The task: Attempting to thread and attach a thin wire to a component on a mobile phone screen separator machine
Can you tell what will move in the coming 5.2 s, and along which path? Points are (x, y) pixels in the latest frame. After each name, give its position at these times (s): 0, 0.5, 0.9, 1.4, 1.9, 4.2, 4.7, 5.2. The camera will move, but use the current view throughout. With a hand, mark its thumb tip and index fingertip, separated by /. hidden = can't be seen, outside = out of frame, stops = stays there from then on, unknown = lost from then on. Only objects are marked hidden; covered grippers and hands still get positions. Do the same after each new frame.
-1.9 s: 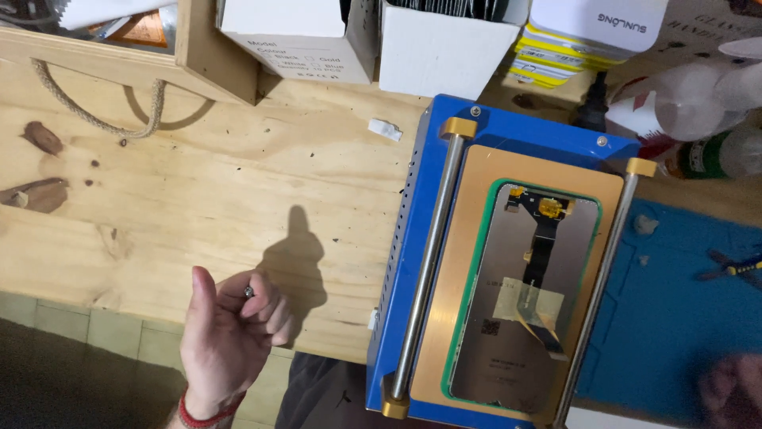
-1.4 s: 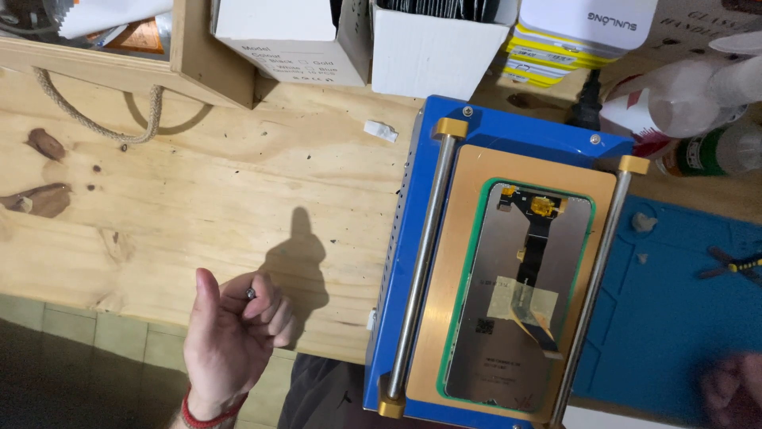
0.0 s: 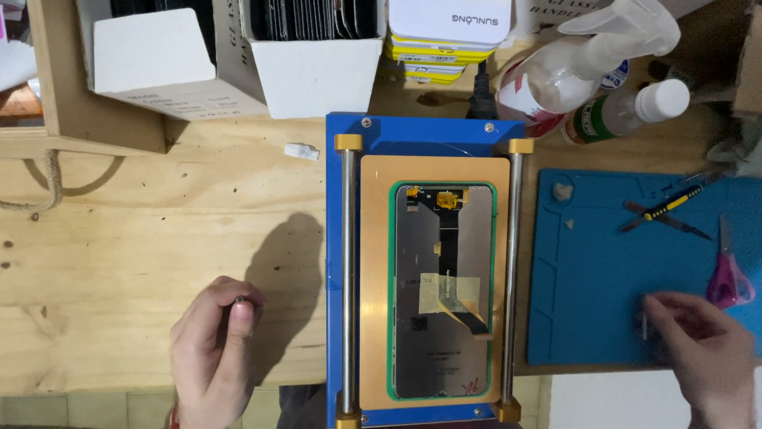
small silver metal tool handle: (240, 300) (222, 302) (206, 304) (210, 310) (214, 316) (392, 262) (383, 272) (213, 231)
short gray metal bit: (644, 325) (591, 322) (595, 306) (597, 320) stops
yellow and black screwdriver: hidden hidden hidden hidden hidden (625, 245) (629, 246) (480, 133)
left hand: (242, 304)/(260, 309) (224, 308)/(245, 313) (213, 307)/(230, 307) (206, 320)/(227, 306) (223, 306)/(245, 297) (367, 261)/(388, 246) (352, 268)/(378, 248) (216, 239)/(214, 222)
right hand: (649, 303)/(650, 301) (637, 303)/(644, 307) (602, 319)/(604, 310) (739, 262)/(758, 244) (686, 219)/(668, 192) (744, 235)/(759, 230) (753, 265)/outside (634, 127)/(589, 93)

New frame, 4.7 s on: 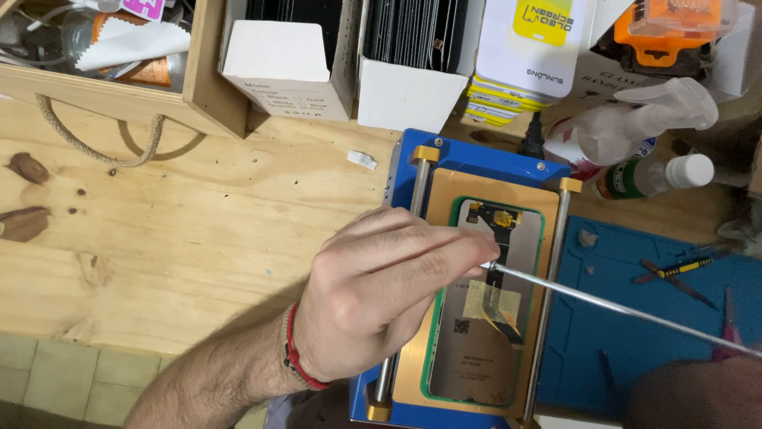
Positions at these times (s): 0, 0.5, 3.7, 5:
small silver metal tool handle: (488, 265) (322, 214) (275, 191) (275, 196)
yellow and black screwdriver: (631, 312) (531, 178) hidden (337, 158)
left hand: (461, 258)/(487, 245) (323, 221)/(325, 206) (262, 200)/(280, 186) (265, 203)/(294, 205)
right hand: (749, 350)/outside (673, 193)/(633, 160) (442, 125)/(446, 114) (325, 161)/(353, 187)

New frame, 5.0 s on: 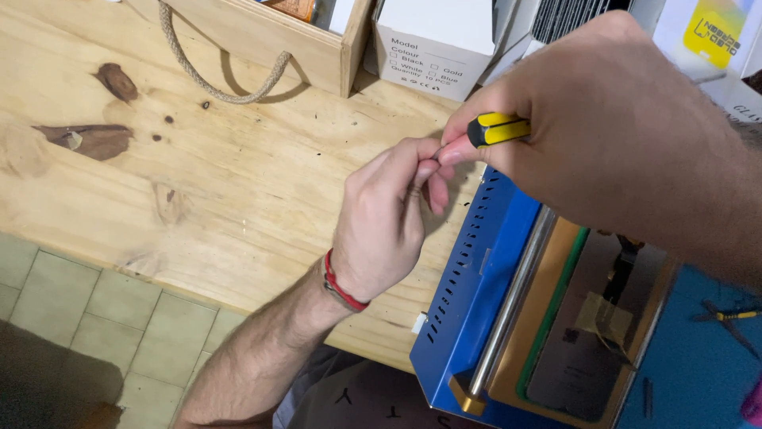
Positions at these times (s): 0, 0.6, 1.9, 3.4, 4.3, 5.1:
small silver metal tool handle: (436, 156) (445, 152) (419, 134) (397, 167) (426, 141) (434, 139)
yellow and black screwdriver: (498, 129) (517, 121) (542, 96) (521, 135) hidden (679, 320)
thin cutting wire: hidden hidden (470, 127) (454, 154) hidden hidden
left hand: (428, 161)/(447, 170) (442, 160)/(446, 143) (409, 144)/(430, 150) (447, 164)/(456, 157) (420, 142)/(423, 156) (429, 142)/(428, 150)
right hand: (481, 130)/(506, 163) (473, 124)/(478, 138) (486, 117)/(479, 112) (503, 124)/(464, 148) outside (644, 336)/(665, 303)

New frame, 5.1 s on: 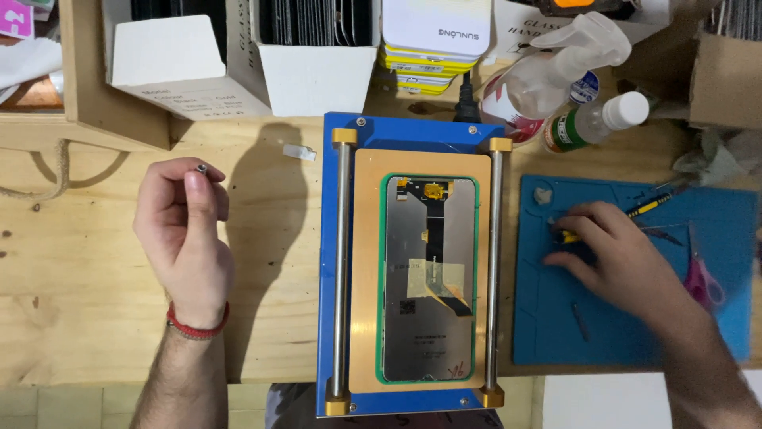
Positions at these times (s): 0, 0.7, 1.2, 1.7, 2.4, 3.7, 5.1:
small silver metal tool handle: (202, 169) (345, 166) (269, 121) (273, 145) (152, 124) (113, 140) (264, 206)
yellow and black screwdriver: (571, 240) (551, 228) (551, 228) (551, 228) (551, 228) (551, 228) hidden
thin cutting wire: hidden hidden (322, 113) hidden hidden hidden (324, 181)
left hand: (190, 176)/(207, 180) (335, 172)/(351, 158) (308, 120)/(310, 101) (319, 130)/(331, 140) (231, 107)/(225, 129) (171, 115)/(178, 99) (320, 181)/(321, 192)
right hand: (551, 265)/(559, 227) (493, 161)/(509, 132) (333, 86)/(333, 109) (301, 76)/(312, 85) (317, 76)/(310, 77) (265, 130)/(267, 108) (361, 175)/(334, 169)

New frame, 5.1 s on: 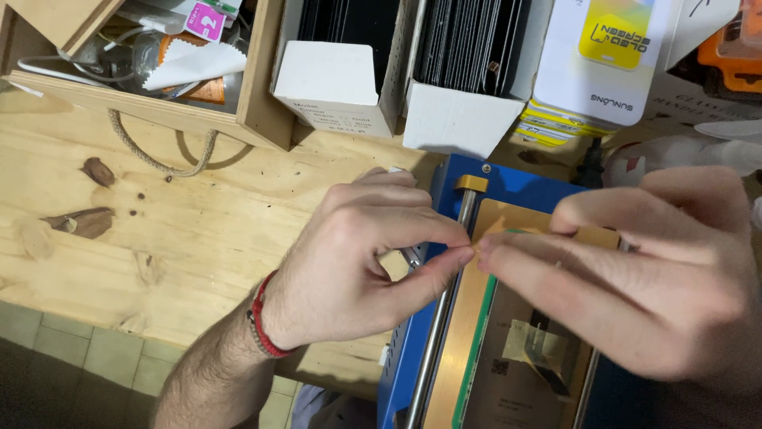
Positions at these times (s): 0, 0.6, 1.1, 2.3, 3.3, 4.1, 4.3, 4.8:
small silver metal tool handle: (411, 256) (396, 234) (382, 198) (403, 217) (410, 230) stops
thin cutting wire: (475, 247) hidden hidden (500, 199) (504, 204) stops
left hand: (474, 246)/(469, 255) (466, 232)/(465, 233) (462, 192)/(462, 183) (485, 222)/(490, 200) (492, 233)/(496, 201) (493, 234)/(498, 201) (489, 236)/(495, 200) (491, 235)/(502, 203)
right hand: (515, 250)/(489, 238) (528, 184)/(498, 219) (508, 185)/(520, 204) (517, 187)/(525, 197) (508, 196)/(522, 204) (516, 194)/(530, 194) stops

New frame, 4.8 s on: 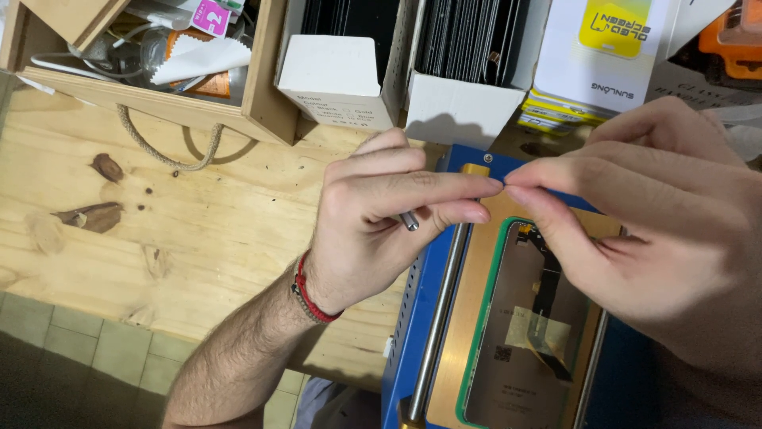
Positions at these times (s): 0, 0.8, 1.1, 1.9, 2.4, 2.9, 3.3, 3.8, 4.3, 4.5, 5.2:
small silver metal tool handle: (408, 220) (412, 220) (412, 219) (415, 222) (434, 171) (475, 178) (484, 186) (489, 190) stops
left hand: (487, 217)/(497, 186) (491, 219)/(494, 186) (488, 214)/(492, 188) (470, 194)/(473, 221) (442, 186)/(453, 81) (465, 188)/(475, 166) (475, 190)/(485, 174) (478, 197)/(488, 173) (477, 198)/(488, 173) (479, 197)/(489, 175) (485, 206)/(494, 185)
right hand: (508, 175)/(523, 178) (500, 183)/(514, 191) (496, 189)/(507, 192) (503, 193)/(493, 205) (511, 178)/(524, 180) (524, 168)/(540, 174) (516, 170)/(532, 186) (511, 175)/(525, 189) (513, 187)/(527, 177) (517, 180)/(524, 185) (660, 211)/(679, 125)

